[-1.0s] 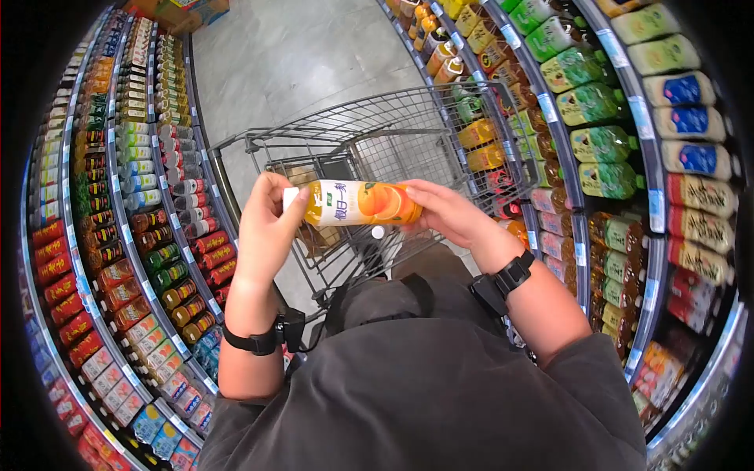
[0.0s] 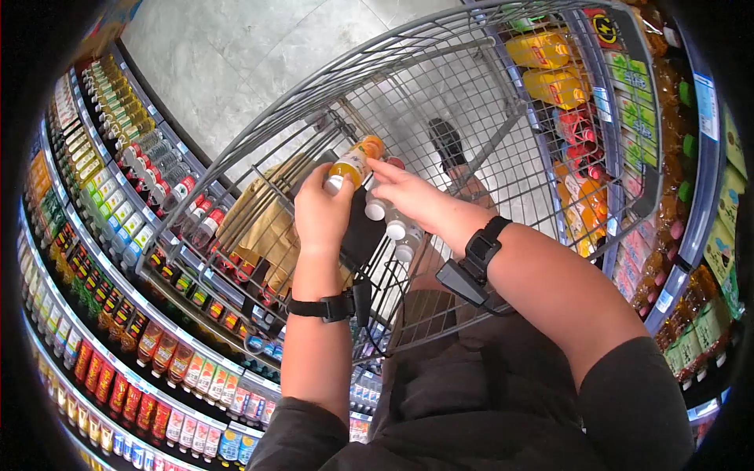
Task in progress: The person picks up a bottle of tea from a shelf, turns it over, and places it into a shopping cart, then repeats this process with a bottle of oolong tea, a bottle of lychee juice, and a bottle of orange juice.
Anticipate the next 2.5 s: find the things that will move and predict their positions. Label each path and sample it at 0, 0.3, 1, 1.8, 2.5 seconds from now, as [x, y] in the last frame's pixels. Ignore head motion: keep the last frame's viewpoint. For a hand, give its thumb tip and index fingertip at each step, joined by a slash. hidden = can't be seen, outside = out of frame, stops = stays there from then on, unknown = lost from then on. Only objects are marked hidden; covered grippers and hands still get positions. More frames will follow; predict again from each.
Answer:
left hand: [346, 176]/[328, 166] [363, 172]/[345, 165] [346, 195]/[330, 185] [276, 387]/[272, 371] [617, 470]/[634, 465]
right hand: [373, 192]/[367, 161] [377, 184]/[371, 160] [412, 194]/[407, 166] [569, 435]/[570, 420] [606, 456]/[613, 451]

